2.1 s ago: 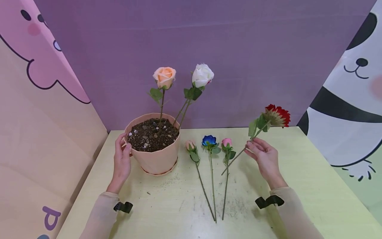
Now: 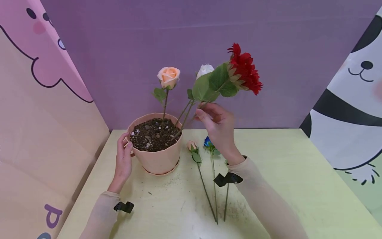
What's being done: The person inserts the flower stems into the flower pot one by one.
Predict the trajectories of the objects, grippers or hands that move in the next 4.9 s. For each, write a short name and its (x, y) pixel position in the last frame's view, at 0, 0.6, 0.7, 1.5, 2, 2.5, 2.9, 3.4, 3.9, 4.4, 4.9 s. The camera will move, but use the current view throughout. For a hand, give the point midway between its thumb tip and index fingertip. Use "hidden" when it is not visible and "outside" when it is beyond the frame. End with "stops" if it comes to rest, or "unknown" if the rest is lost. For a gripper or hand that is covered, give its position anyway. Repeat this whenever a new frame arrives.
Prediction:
red sunflower with green stem: (242, 70) (178, 66) (169, 66) (130, 76) (100, 95) (121, 83) stops
right hand: (204, 111) (168, 111) (162, 112) (144, 125) (140, 135) (140, 132) (149, 132) (170, 132) (199, 131) (217, 136) (227, 143)

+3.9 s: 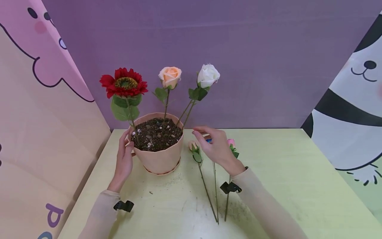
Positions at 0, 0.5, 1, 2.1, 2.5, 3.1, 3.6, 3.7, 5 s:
pink rose with stem: (232, 143) (232, 143) (232, 143) (232, 143) (229, 143) (238, 132) (265, 117) (272, 110) (195, 61)
right hand: (200, 131) (218, 136) (228, 143) (236, 164) (235, 165) (238, 157) (244, 143) (246, 136) (183, 109)

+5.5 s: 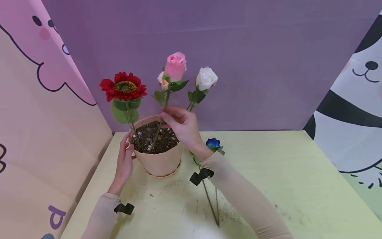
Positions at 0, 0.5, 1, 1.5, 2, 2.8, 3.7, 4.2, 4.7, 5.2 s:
pink rose with stem: (175, 67) (152, 78) (157, 82) (154, 81) (168, 84) (142, 93) (148, 102) (152, 102) stops
right hand: (170, 115) (160, 126) (159, 129) (158, 131) (163, 132) (157, 139) (161, 146) (192, 136) (221, 144) (223, 162)

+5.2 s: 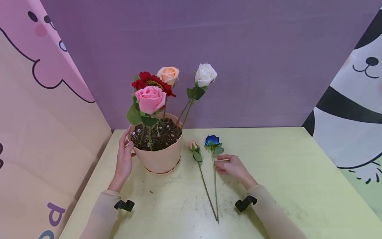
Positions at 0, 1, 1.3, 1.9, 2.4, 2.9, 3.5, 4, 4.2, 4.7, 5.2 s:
blue rose with stem: (212, 141) (209, 143) (212, 137) (225, 116) (242, 105) (257, 96) (255, 73) (178, 69) (155, 67) (144, 71) (138, 71)
right hand: (222, 159) (216, 163) (218, 157) (223, 142) (228, 133) (230, 124) (217, 105) (175, 107) (166, 116) (163, 127) (163, 131)

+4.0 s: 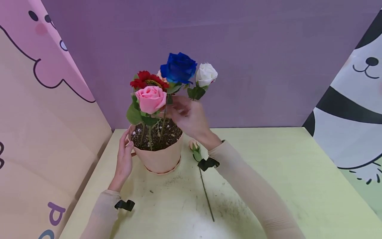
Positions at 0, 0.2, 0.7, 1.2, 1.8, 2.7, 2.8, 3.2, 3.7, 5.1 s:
blue rose with stem: (178, 68) (156, 67) (145, 71) (139, 71) stops
peach rose with stem: (194, 145) (194, 145) (194, 145) (194, 145) (194, 145) (194, 145) (194, 145) (194, 145) (194, 146) (221, 115)
right hand: (176, 107) (166, 116) (164, 127) (163, 131) (164, 127) (191, 128) (195, 130) (205, 148) (206, 168) (216, 144)

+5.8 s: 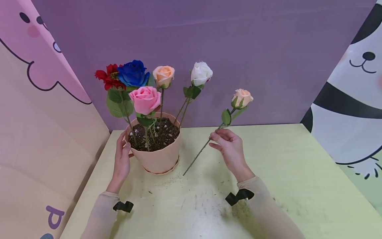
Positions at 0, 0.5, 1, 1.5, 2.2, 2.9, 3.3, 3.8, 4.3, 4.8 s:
peach rose with stem: (242, 99) (257, 96) (249, 80) (194, 62) (169, 76) (198, 97) (213, 108) (178, 78) (182, 79) (165, 88)
right hand: (220, 133) (220, 127) (210, 119) (188, 110) (179, 120) (185, 128) (186, 130) (175, 125) (180, 125) (177, 131)

